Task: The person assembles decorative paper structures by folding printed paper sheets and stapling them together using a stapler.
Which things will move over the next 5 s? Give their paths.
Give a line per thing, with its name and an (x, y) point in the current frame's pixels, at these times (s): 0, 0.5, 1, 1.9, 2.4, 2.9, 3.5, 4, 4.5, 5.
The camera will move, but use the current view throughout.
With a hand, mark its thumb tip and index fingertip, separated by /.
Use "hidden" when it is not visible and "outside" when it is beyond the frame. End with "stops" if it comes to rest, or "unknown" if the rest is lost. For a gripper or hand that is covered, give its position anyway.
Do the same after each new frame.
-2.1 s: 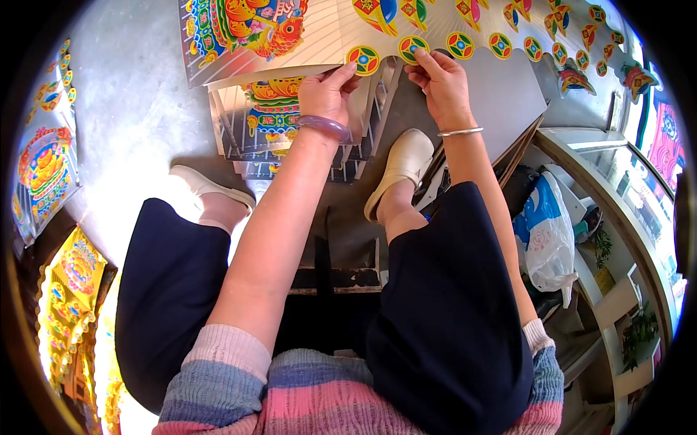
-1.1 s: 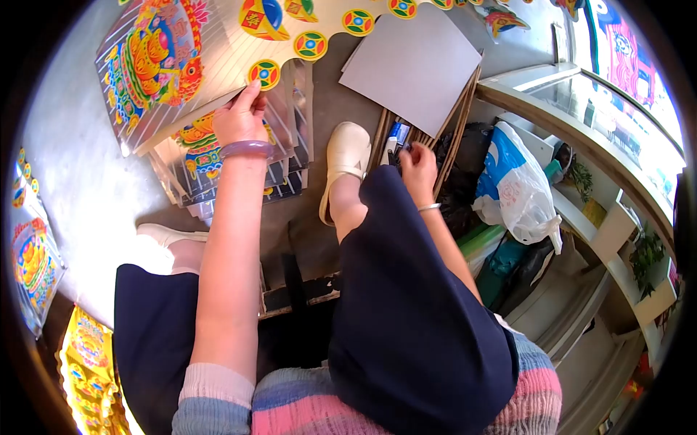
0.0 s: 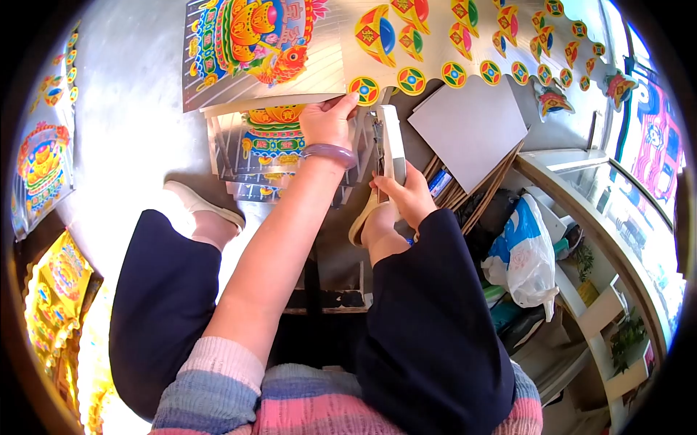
silver foil paper tower with coin and ingot prints: (419, 33) (409, 32) (407, 32) (404, 35) (405, 36) (410, 29) (410, 19) hidden (336, 12) (330, 33)
white plier stapler: (389, 150) (382, 141) (377, 142) (368, 130) (364, 128) (389, 131) (405, 107) stops
left hand: (356, 93)/(348, 88) (352, 92)/(344, 86) (354, 93)/(346, 86) (355, 92)/(347, 88) (354, 93)/(350, 90) (334, 83)/(322, 74) (292, 75)/(289, 67) unknown
right hand: (381, 180)/(381, 169) (378, 176)/(381, 164) (372, 176)/(376, 167) (369, 162)/(373, 153) (367, 158)/(375, 151) (386, 158)/(402, 132) (506, 87)/(502, 90) (547, 50)/(544, 46) (421, 54)/(418, 59) (425, 67)/(423, 73)

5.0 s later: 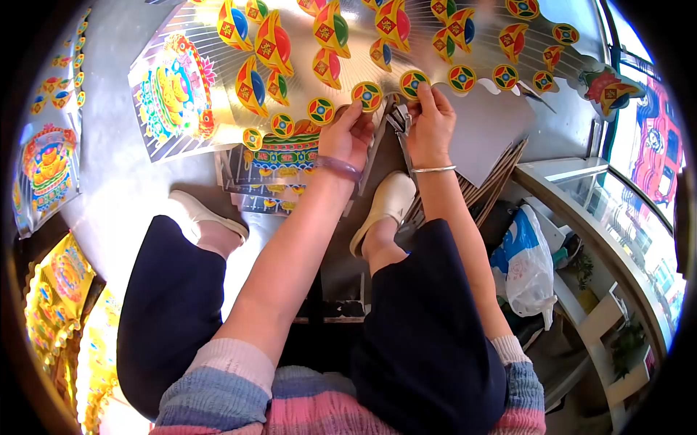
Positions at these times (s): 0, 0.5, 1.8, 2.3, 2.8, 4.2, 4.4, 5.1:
white plier stapler: (401, 128) (401, 128) (416, 155) (434, 163) (436, 161) (367, 130) (390, 135) (452, 163)
left hand: (355, 103)/(355, 104) (356, 104)/(353, 106) (358, 101)/(352, 106) (358, 102)/(352, 106) (358, 102)/(352, 106) (358, 101)/(353, 104) (352, 103)/(345, 106) (321, 114)/(317, 117)
right hand: (422, 85)/(420, 91) (422, 83)/(420, 91) (419, 165)/(412, 154) (455, 171)/(432, 151) (442, 201)/(444, 152) (376, 155)/(385, 144) (393, 164)/(402, 142) (499, 116)/(492, 114)

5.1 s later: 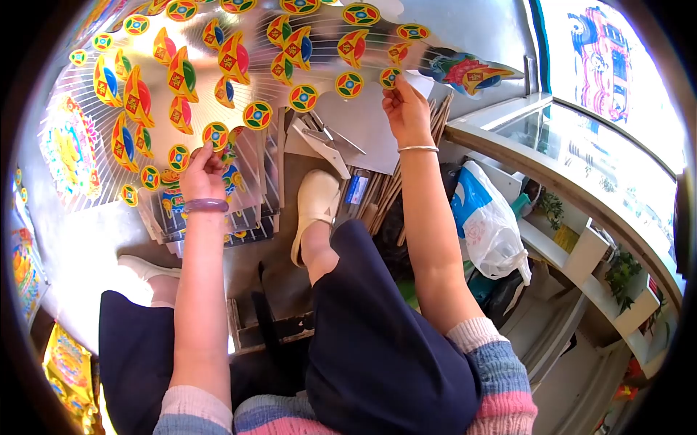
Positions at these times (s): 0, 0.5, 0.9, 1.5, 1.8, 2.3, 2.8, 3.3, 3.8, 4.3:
silver foil paper tower with coin and ingot prints: (191, 87) (183, 90) (150, 107) (148, 114) stops
white plier stapler: (325, 148) (325, 148) (325, 148) (325, 148) (325, 148) (325, 148) (333, 164) (340, 172) (333, 158) (334, 153)
left hand: (206, 144)/(204, 148) (233, 147)/(235, 148) (308, 120)/(307, 117) stops
right hand: (401, 78)/(393, 78) (384, 87)/(382, 85) (340, 116)/(337, 112) (336, 120)/(330, 120) (336, 121)/(330, 120) (338, 135)/(343, 122) (346, 185)/(349, 165) (341, 205)/(337, 194) (330, 191)/(332, 177) (331, 184)/(337, 166)

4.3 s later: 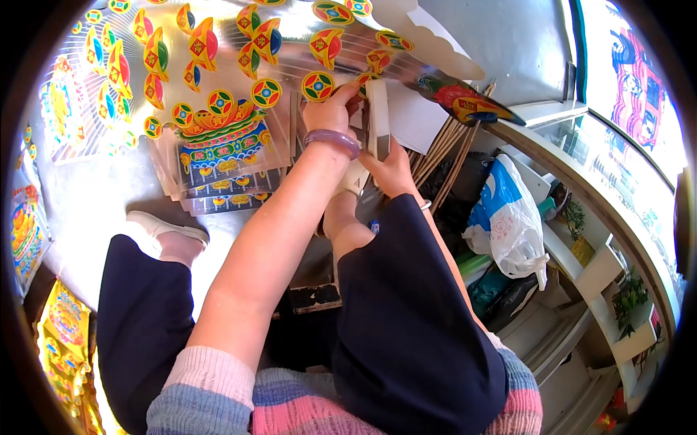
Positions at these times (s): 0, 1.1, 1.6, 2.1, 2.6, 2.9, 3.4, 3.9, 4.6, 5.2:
silver foil paper tower with coin and ingot prints: (166, 63) (174, 40) hidden hidden outside hidden outside outside outside outside
left hand: (351, 85)/(345, 83) (334, 124)/(319, 115) (410, 130)/(417, 126) unknown
right hand: (367, 156)/(374, 138) outside unknown

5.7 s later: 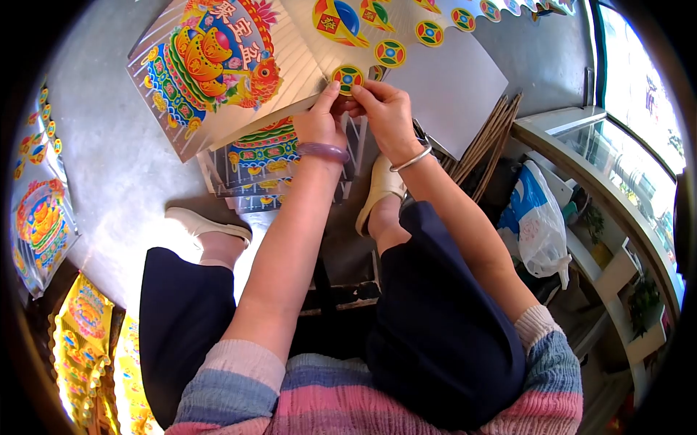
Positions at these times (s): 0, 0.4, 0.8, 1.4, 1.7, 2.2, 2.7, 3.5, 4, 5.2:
silver foil paper tower with coin and ingot prints: (381, 13) (379, 15) (379, 13) (377, 8) (374, 8) (372, 11) outside outside outside (312, 11)
white plier stapler: (420, 136) (420, 136) (419, 145) (372, 125) (353, 114) (354, 109) (403, 96) stops
left hand: (333, 85)/(335, 81) (334, 83)/(322, 81) (335, 82)/(321, 79) (334, 82)/(325, 81) (335, 82)/(323, 80) (333, 82)/(325, 82) (297, 79)/(286, 74) (224, 86)/(228, 82) (220, 100)/(255, 77) (337, 62)/(335, 69)
right hand: (355, 87)/(347, 87) (410, 129)/(424, 108) (425, 158)/(435, 128) (383, 157)/(387, 144) (373, 145)/(378, 129) (366, 137)/(372, 125) (420, 83)/(431, 70) outside/(481, 7) (420, 46)/(410, 51) (408, 51)/(408, 66)

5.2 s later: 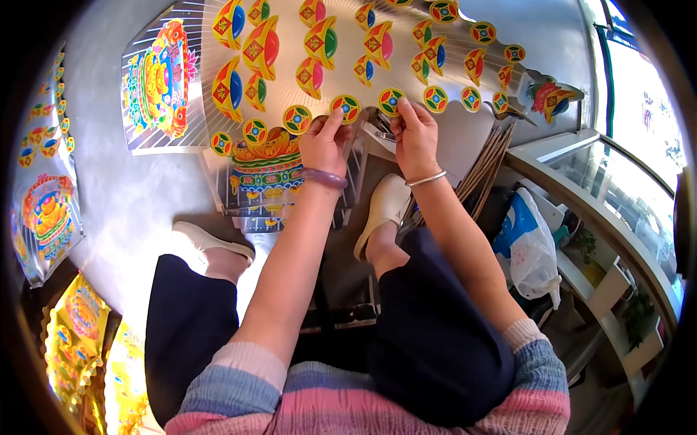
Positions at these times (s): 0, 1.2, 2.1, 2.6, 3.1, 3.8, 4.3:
white plier stapler: (381, 130) (392, 137) (382, 145) (374, 136) (394, 161) stops
left hand: (338, 110)/(336, 117) (342, 111)/(336, 118) (345, 111)/(339, 116) (343, 110)/(343, 118) (322, 125)/(316, 133) (309, 130)/(305, 143) (364, 146)/(367, 140)
right hand: (403, 99)/(402, 113) (396, 155)/(409, 125) (365, 174)/(371, 165) (361, 165)/(370, 157) (451, 135)/(444, 128) (480, 120)/(473, 121) (476, 118)/(468, 117)

